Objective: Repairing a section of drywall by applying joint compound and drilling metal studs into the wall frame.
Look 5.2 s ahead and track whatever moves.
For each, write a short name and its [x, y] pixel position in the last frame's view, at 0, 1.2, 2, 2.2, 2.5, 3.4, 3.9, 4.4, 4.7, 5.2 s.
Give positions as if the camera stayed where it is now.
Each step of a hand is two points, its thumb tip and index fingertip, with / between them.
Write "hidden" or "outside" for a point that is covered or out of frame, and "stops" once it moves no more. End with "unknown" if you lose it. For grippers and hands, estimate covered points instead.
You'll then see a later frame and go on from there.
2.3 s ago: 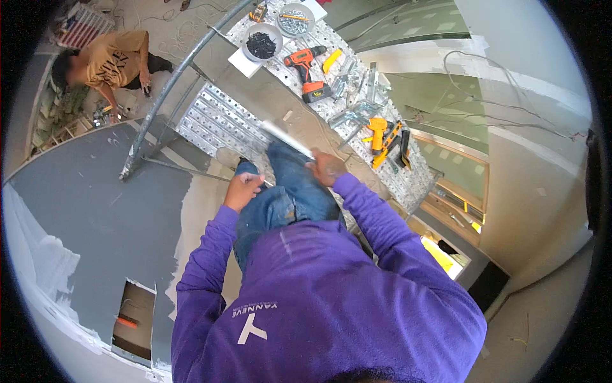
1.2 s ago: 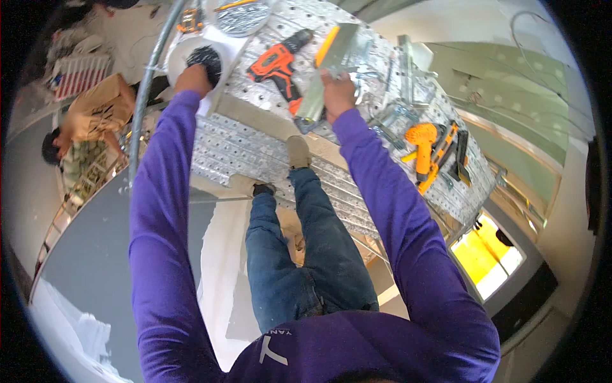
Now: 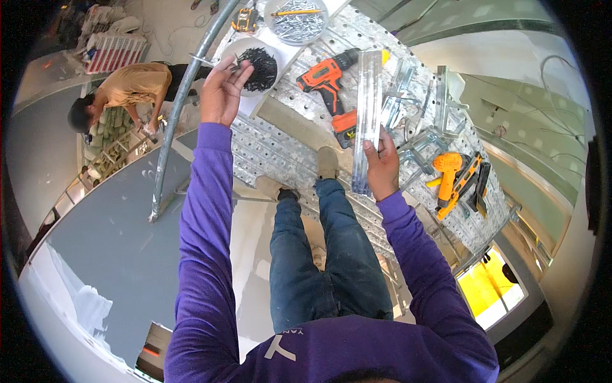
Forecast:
short metal stud channel: [368, 120] [318, 240] [395, 235] [378, 234] [367, 239] [373, 225] [386, 167] [385, 162] [395, 149] [386, 137]
yellow cordless drill: [447, 170] [447, 170] [447, 170] [447, 170] [446, 158] [464, 165] [454, 230] [426, 246] [431, 249] [423, 261]
left hand: [228, 72]/[234, 61] [305, 229]/[312, 228] [386, 219]/[392, 216] [374, 220]/[380, 216] [365, 218]/[371, 215] [371, 210]/[375, 211] [362, 170]/[367, 173] [361, 186]/[362, 193] [369, 161]/[367, 162] [380, 105]/[377, 106]
right hand: [366, 143]/[373, 127] [335, 262]/[337, 239] [397, 251]/[401, 231] [428, 197]/[434, 186] [439, 168]/[450, 160] [457, 174]/[462, 170] [441, 230]/[452, 222] [417, 254]/[428, 242] [420, 254]/[430, 245] [411, 268]/[421, 260]

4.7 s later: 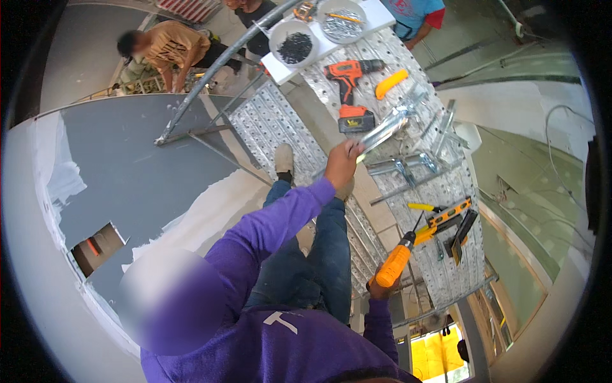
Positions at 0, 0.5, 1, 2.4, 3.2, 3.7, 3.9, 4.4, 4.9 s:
short metal stud channel: [381, 133] [380, 131] [385, 126] [385, 126] [385, 126] [382, 128] [369, 122] [173, 203] [86, 258]
yellow cordless drill: [393, 265] [381, 277] [396, 278] [383, 274] [395, 285] [406, 292] [408, 297] [423, 313] [303, 345]
black drywall screw: hidden hidden hidden [346, 180] [356, 166] [378, 173] [380, 173] [358, 159] [166, 169]
left hand: [359, 147]/[357, 149] [386, 110]/[384, 111] [381, 129]/[383, 137] [340, 165]/[347, 173] [313, 52]/[301, 51] [387, 114]/[362, 95] [372, 113]/[356, 97] [212, 193]/[209, 184] [101, 243]/[100, 236]
right hand: [380, 267]/[394, 261] [367, 279]/[380, 275] [379, 277]/[386, 268] [358, 270]/[362, 263] [372, 277]/[378, 268] [384, 285]/[393, 275] [386, 288]/[395, 277] [404, 300]/[413, 283] [284, 319]/[283, 298]

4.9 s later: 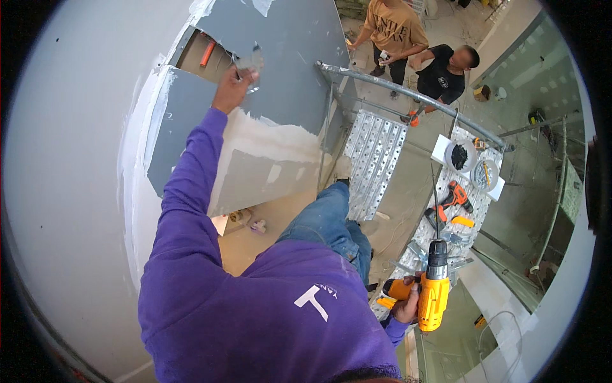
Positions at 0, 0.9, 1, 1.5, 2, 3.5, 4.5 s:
short metal stud channel: [250, 67] [210, 36] [212, 36] [222, 36] [220, 55] [213, 83] [232, 76]
yellow cordless drill: [433, 297] [424, 177] [433, 158] [465, 93] [474, 89] [475, 110] [469, 102]
black drywall screw: [431, 165] [359, 40] [357, 30] [352, 2] [365, 7] [386, 22] [385, 16]
left hand: [258, 74]/[258, 66] [227, 55]/[231, 44] [226, 54]/[230, 44] [227, 54]/[225, 49] [225, 73]/[221, 75] [215, 100]/[206, 97] [231, 97]/[224, 99]
right hand: [415, 283]/[428, 273] [393, 167]/[403, 151] [400, 152]/[406, 135] [436, 93]/[434, 79] [446, 90]/[443, 76] [449, 107]/[448, 97] [443, 97]/[442, 90]

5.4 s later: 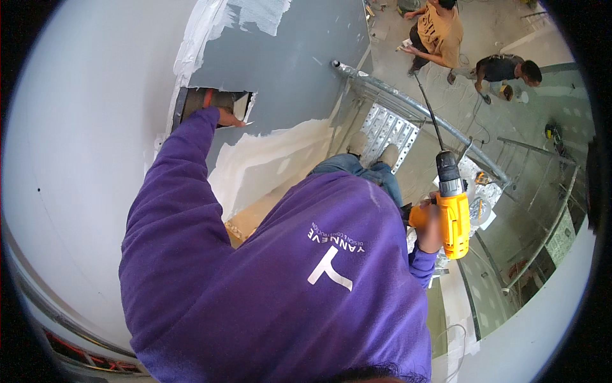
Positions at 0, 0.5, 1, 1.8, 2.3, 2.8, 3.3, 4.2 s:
short metal stud channel: [239, 105] [238, 96] [261, 75] [266, 83] [278, 143] [257, 119] [267, 124] [312, 123]
yellow cordless drill: [453, 220] [457, 216] [458, 218] [453, 219] [456, 217] [459, 214] [451, 215] [433, 220]
black drywall screw: [417, 78] [404, 79] [402, 69] [407, 73] [401, 71] [356, 77] [330, 84] [437, 102]
left hand: [244, 123]/[234, 115] [248, 119]/[239, 112] [270, 68]/[260, 53] [276, 83]/[268, 70] [277, 138]/[278, 133] [258, 147]/[248, 135] [267, 149]/[269, 147] [303, 139]/[314, 142]
right hand: [431, 208]/[439, 195] [433, 203]/[439, 191] [435, 203]/[441, 190] [430, 207]/[437, 192] [432, 205]/[437, 192] [434, 204]/[438, 188] [430, 202]/[439, 179] [421, 212]/[436, 200]

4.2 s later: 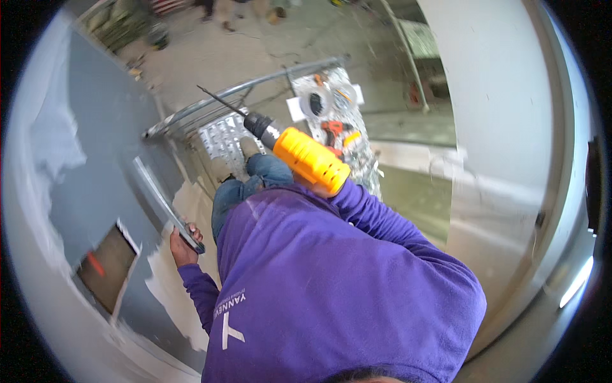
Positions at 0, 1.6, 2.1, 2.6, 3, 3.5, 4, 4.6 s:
short metal stud channel: [167, 206] [287, 142] [301, 159] [303, 166] [296, 164] [294, 167] [292, 161] [284, 141]
yellow cordless drill: [308, 159] [361, 248] [370, 242] [370, 242] [370, 242] [370, 242] hidden hidden
yellow-handled tin snips: hidden [358, 213] [358, 213] [358, 213] [354, 213] [359, 219] [367, 223] [304, 205]
orange spirit level: hidden [366, 214] [366, 214] [375, 210] [374, 203] stops
black drywall screw: [202, 88] [382, 260] [388, 245] hidden hidden hidden hidden hidden
left hand: [176, 224]/[185, 215] [273, 165]/[271, 158] [291, 185]/[288, 181] [298, 192]/[294, 191] [294, 192]/[289, 190] [299, 188]/[292, 189] [293, 185]/[287, 184] [265, 170]/[251, 162]
right hand: [295, 165]/[292, 144] [354, 251]/[364, 256] [366, 231]/[372, 233] [364, 216]/[368, 220] [355, 207]/[360, 219] [359, 211]/[364, 220] [369, 223]/[365, 220] [306, 218]/[303, 191]

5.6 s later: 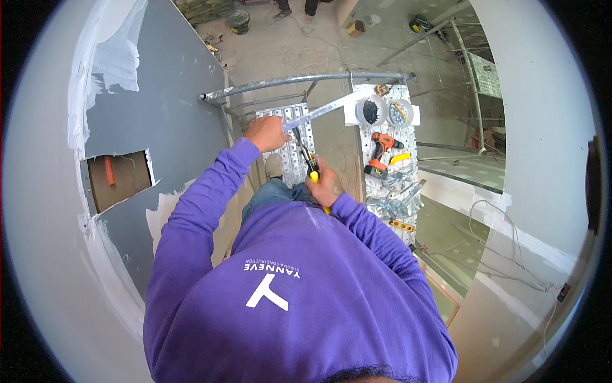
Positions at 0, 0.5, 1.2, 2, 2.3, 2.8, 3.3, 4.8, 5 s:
short metal stud channel: [320, 111] [303, 97] [314, 100] [316, 155] [289, 130] [299, 137] [309, 142] [226, 126] [212, 156]
yellow-handled tin snips: [311, 168] [322, 163] [310, 160] [331, 162] [346, 181] [321, 194] [325, 202] stops
left hand: [290, 138]/[277, 129] [278, 110]/[278, 126] [281, 135]/[281, 126] [310, 179]/[309, 173] [292, 157]/[296, 139] [289, 175]/[302, 142] [290, 186]/[306, 162] [235, 138]/[243, 142] [221, 160]/[227, 163]
right hand: [310, 180]/[314, 156] [320, 179]/[319, 146] [313, 174]/[313, 144] [334, 171]/[342, 137] [346, 200]/[347, 161] [328, 216]/[325, 174] [328, 223]/[326, 184] [336, 222]/[342, 192] [334, 225]/[338, 196]

